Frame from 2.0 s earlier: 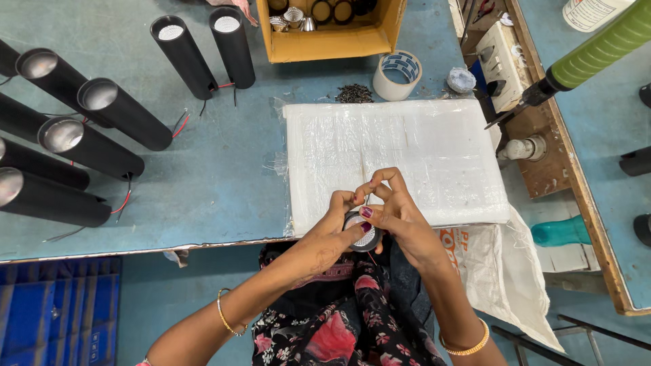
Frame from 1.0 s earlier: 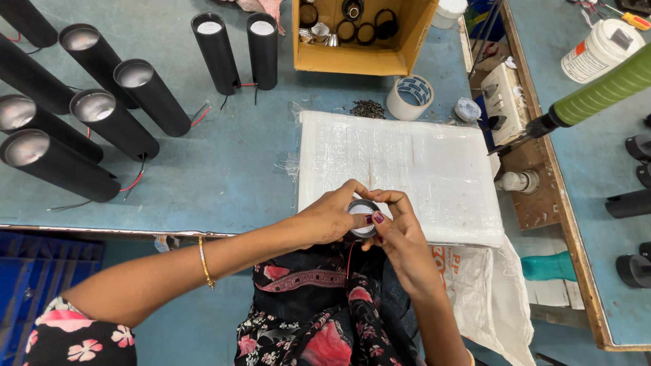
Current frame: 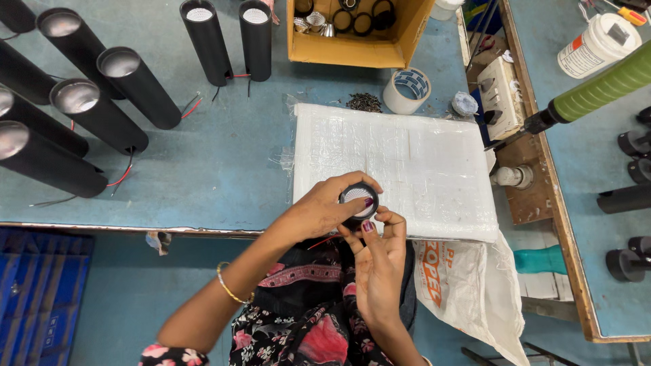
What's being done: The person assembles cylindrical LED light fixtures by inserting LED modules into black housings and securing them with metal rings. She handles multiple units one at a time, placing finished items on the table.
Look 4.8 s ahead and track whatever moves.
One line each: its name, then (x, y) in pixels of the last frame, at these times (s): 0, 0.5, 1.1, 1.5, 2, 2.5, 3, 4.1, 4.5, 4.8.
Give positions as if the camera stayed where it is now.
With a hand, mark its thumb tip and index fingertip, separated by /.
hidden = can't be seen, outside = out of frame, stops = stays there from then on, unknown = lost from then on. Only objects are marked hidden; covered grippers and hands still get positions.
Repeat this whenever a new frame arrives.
black cylindrical light housing with wires: (356, 205) (366, 207) (361, 212) (366, 223) (375, 224) (382, 230) (389, 241) (381, 226) (374, 217) (371, 214)
left hand: (364, 204)/(373, 196) (379, 203)/(381, 199) (368, 215)/(372, 194) (373, 228)/(375, 207) (385, 235)/(383, 208) (381, 229)/(379, 227) (382, 234)/(387, 225) (380, 225)/(392, 202) (386, 221)/(372, 183) (377, 219)/(372, 184)
right hand: (369, 227)/(376, 213) (388, 200)/(383, 196) (382, 208)/(401, 188) (389, 222)/(394, 206) (399, 215)/(391, 212) (403, 227)/(394, 217) (409, 245)/(402, 224) (400, 232)/(394, 210) (381, 241)/(376, 193) (386, 234)/(370, 185)

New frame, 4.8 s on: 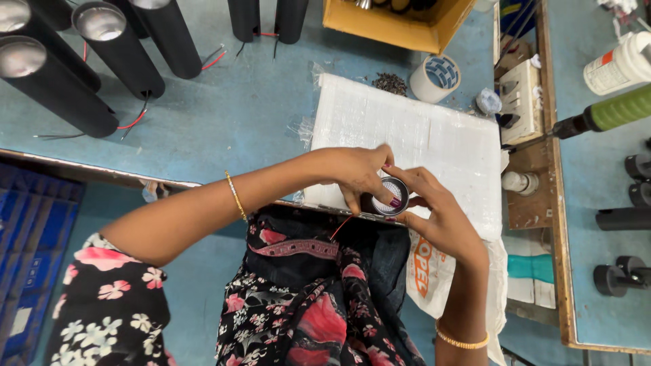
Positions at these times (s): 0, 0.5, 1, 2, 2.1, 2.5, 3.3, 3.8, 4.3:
black cylindrical light housing with wires: (382, 197) (383, 192) (388, 194) (407, 213) (406, 215) (416, 219) (400, 219) (406, 224) (414, 223)
left hand: (388, 203)/(385, 169) (392, 190)/(400, 182) (401, 193)/(411, 180) (401, 208)/(411, 198) (398, 207)/(408, 208) (409, 215)/(430, 200) (432, 246)/(416, 199) (415, 249)/(416, 202) (418, 246)/(420, 203)
right hand: (396, 219)/(387, 168) (414, 183)/(408, 175) (417, 183)/(422, 169) (423, 211)/(428, 187) (422, 210)/(427, 184) (430, 217)/(442, 188) (447, 224)/(445, 219) (456, 218)/(442, 211) (448, 196)/(437, 205)

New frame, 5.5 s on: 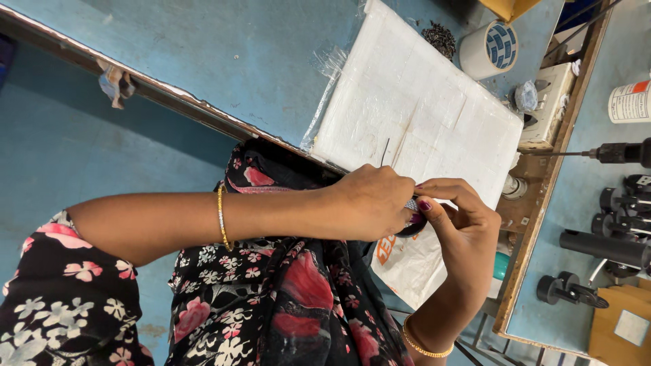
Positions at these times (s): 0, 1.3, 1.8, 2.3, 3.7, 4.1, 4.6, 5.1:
black cylindrical light housing with wires: (407, 217) (404, 181) (406, 185) (409, 189) (392, 157) (368, 156) (383, 140) (368, 104)
left hand: (407, 221)/(392, 203) (407, 187)/(398, 171) (404, 183)/(395, 183) (413, 182)/(405, 183) (365, 176)/(371, 148) (362, 176)/(362, 153) (371, 167)/(377, 127) (359, 128)/(360, 70)
right hand: (423, 201)/(422, 191) (426, 187)/(421, 168) (439, 184)/(423, 169) (436, 182)/(431, 166) (495, 121)/(464, 91) (367, 102)/(369, 74) (407, 103)/(390, 106) (395, 111)/(383, 110)

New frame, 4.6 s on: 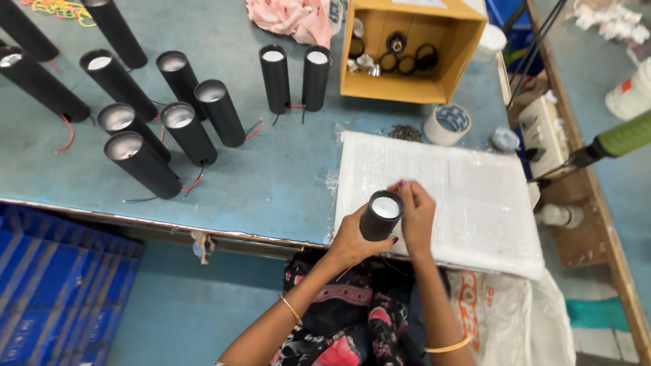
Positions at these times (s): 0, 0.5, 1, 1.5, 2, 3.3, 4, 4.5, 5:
black cylindrical light housing with wires: (379, 217) (362, 200) (308, 124) (323, 130) stops
black cylindrical light housing with wires: (221, 113) (221, 113) (221, 113) (221, 113) (225, 117) (399, 247) (432, 331) (430, 338) (428, 349)
left hand: (394, 242)/(387, 210) (375, 215)/(362, 174) (325, 142)/(301, 113) (331, 140)/(291, 105) (229, 111)/(217, 106) (411, 258)/(412, 226) outside/(452, 280) outside/(448, 284) outside/(445, 294)
right hand: (403, 183)/(393, 190) (403, 191)/(394, 194) (402, 193)/(392, 197) (408, 194)/(397, 198) (402, 196)/(391, 201) (371, 249)/(377, 222) outside/(442, 336) outside/(431, 340) outside/(426, 351)

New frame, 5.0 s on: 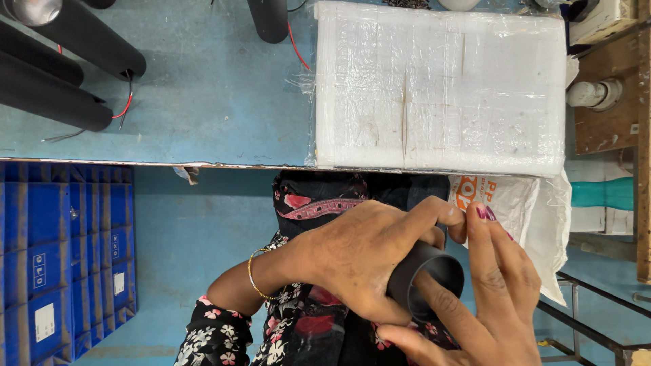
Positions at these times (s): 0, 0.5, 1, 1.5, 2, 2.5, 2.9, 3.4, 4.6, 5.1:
black cylindrical light housing with wires: (424, 280) (422, 300) (425, 312) (423, 309) (430, 305) (430, 304) (432, 305) (435, 317) (435, 311) (435, 259)
left hand: (416, 315)/(448, 223) (394, 343)/(469, 226) (382, 351)/(469, 299) (381, 347)/(475, 284) (389, 342)/(479, 240) (400, 342)/(471, 249) (401, 339)/(440, 268) (394, 351)/(436, 307) (392, 348)/(445, 302) (395, 289)/(468, 226)
right hand: (383, 331)/(422, 276) (394, 347)/(420, 294) (406, 357)/(429, 313) (515, 342)/(534, 308) (409, 352)/(436, 292) (397, 344)/(430, 299) (397, 341)/(434, 297) (397, 351)/(442, 317) (405, 354)/(437, 303) (421, 322)/(449, 268)

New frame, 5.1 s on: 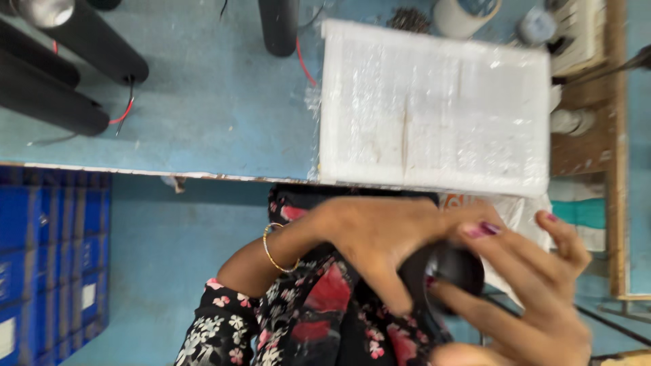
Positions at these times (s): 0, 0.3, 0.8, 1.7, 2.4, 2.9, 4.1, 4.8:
black cylindrical light housing with wires: (440, 277) (416, 115) (403, 126) (388, 182) (393, 194) (387, 189) (390, 188) (392, 187)
silver faceted reflector cone: hidden hidden outside (420, 174) (396, 183) (397, 184) (399, 182) (403, 183)
left hand: (404, 306)/(474, 246) (413, 144)/(453, 109) (393, 152)/(434, 131) (361, 189)/(425, 183) (364, 197)/(404, 198) (364, 196)/(435, 203) (368, 194)/(440, 199) (370, 195)/(440, 204)
right hand: (432, 340)/(456, 286) (527, 80)/(547, 77) outside (414, 208)/(404, 154) (406, 219)/(391, 167) (405, 210)/(398, 178) (408, 202)/(402, 169) (405, 204)/(411, 169)

